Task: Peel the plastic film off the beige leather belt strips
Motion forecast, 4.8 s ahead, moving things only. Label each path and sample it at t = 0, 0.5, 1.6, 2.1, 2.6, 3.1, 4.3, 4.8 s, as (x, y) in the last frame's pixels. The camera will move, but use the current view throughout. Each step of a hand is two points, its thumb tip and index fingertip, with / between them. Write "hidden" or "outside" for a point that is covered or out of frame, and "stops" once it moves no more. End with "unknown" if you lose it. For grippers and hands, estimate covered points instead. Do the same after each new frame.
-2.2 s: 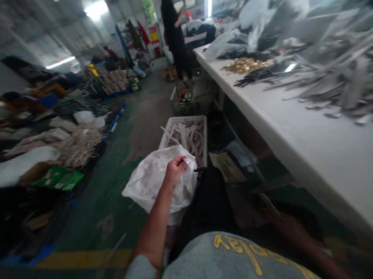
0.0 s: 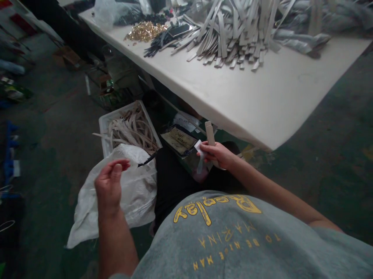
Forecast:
bunch of beige leather belt strips: (210, 136) (214, 131) (195, 122) (191, 124) (192, 128) (207, 162) (205, 159) (206, 155)
clear plastic film sleeve: (200, 153) (201, 155) (198, 154) (197, 155) (193, 155) (184, 155) (192, 156) (193, 152)
left hand: (118, 167)/(124, 162) (199, 168)/(189, 161) (207, 169)/(203, 167) (209, 174)/(208, 170) (204, 167)/(202, 168) (189, 153)/(188, 157) (200, 160)/(197, 159) (201, 158)/(199, 159)
right hand: (200, 146)/(201, 148) (201, 144)/(197, 147) (187, 134)/(186, 135) (185, 136)/(183, 137) (186, 134)/(185, 140) (210, 167)/(211, 179) (202, 168)/(206, 176) (208, 165)/(211, 170)

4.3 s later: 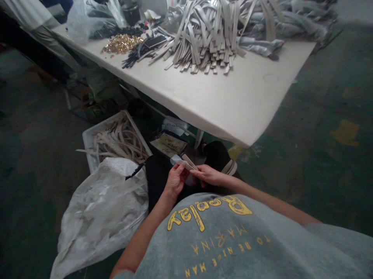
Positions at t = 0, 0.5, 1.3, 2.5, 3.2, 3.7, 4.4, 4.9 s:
bunch of beige leather belt strips: (191, 163) (190, 158) (188, 152) (211, 161) (206, 165) (210, 181) (222, 126) (218, 153)
beige leather belt strip: hidden hidden hidden (192, 159) (191, 160) (179, 171) (197, 160) (202, 161)
clear plastic film sleeve: (178, 161) (178, 157) (182, 157) (180, 156) (188, 160) (179, 171) (192, 166) (202, 166)
left hand: (185, 164)/(184, 163) (186, 162)/(185, 163) (186, 160)/(186, 160) (181, 157)/(180, 157) (190, 159)/(194, 159) (152, 145)/(161, 143) (185, 167)/(188, 165) (205, 158)/(209, 160)
right hand: (187, 172)/(193, 179) (192, 168)/(196, 172) (193, 161)/(191, 159) (207, 173)/(203, 165) (197, 160)/(193, 159) (206, 192)/(203, 193) (203, 132)/(193, 136) (204, 152)/(198, 152)

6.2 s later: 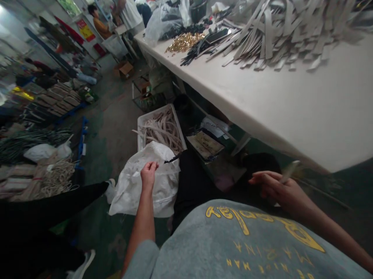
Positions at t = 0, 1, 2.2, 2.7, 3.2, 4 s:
bunch of beige leather belt strips: (288, 173) (243, 170) (232, 160) (234, 158) (231, 167) (230, 161)
clear plastic film sleeve: hidden (188, 161) (205, 163) (208, 164) (199, 157) (206, 160)
left hand: (156, 162)/(157, 164) (196, 163)/(194, 165) (215, 167)/(211, 167) (215, 168)/(212, 168) (207, 159)/(205, 162) (217, 165)/(215, 166)
right hand: (257, 173)/(252, 177) (239, 177)/(234, 186) (219, 170)/(219, 168) (220, 171)/(224, 172) (229, 170)/(227, 188) (221, 167)/(224, 174)

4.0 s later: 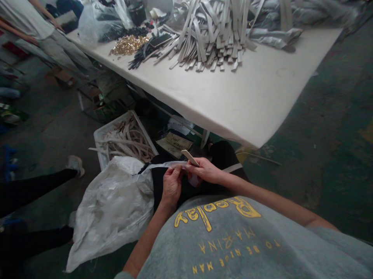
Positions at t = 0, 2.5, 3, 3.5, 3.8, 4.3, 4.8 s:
bunch of beige leather belt strips: (191, 159) hidden hidden hidden (290, 193) (223, 166) (246, 187)
beige leather belt strip: hidden hidden hidden (224, 155) (232, 167) (210, 158) (200, 162)
clear plastic film sleeve: (170, 164) hidden hidden (199, 146) (197, 149) (208, 157) (200, 162)

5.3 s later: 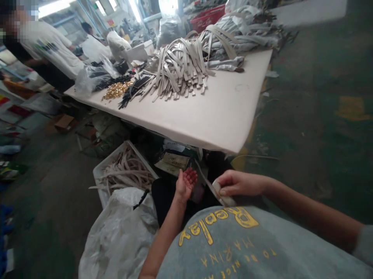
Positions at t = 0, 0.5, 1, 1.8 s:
bunch of beige leather belt strips: (217, 187) (216, 182) (234, 175) hidden
beige leather belt strip: (210, 186) (204, 185) (182, 194) (210, 184)
clear plastic film sleeve: (210, 186) (204, 185) (182, 194) (212, 187)
left hand: (180, 168)/(189, 169) (188, 168)/(196, 168) (148, 159)/(151, 158) (207, 171)/(213, 170)
right hand: (220, 192)/(221, 197) (216, 188)/(216, 192) (232, 180)/(230, 186) unknown

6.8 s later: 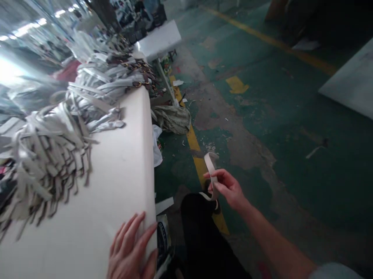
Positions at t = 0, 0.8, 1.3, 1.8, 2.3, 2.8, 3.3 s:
bunch of beige leather belt strips: (212, 170) outside hidden outside outside outside outside
right hand: (215, 183)/(213, 179) outside unknown

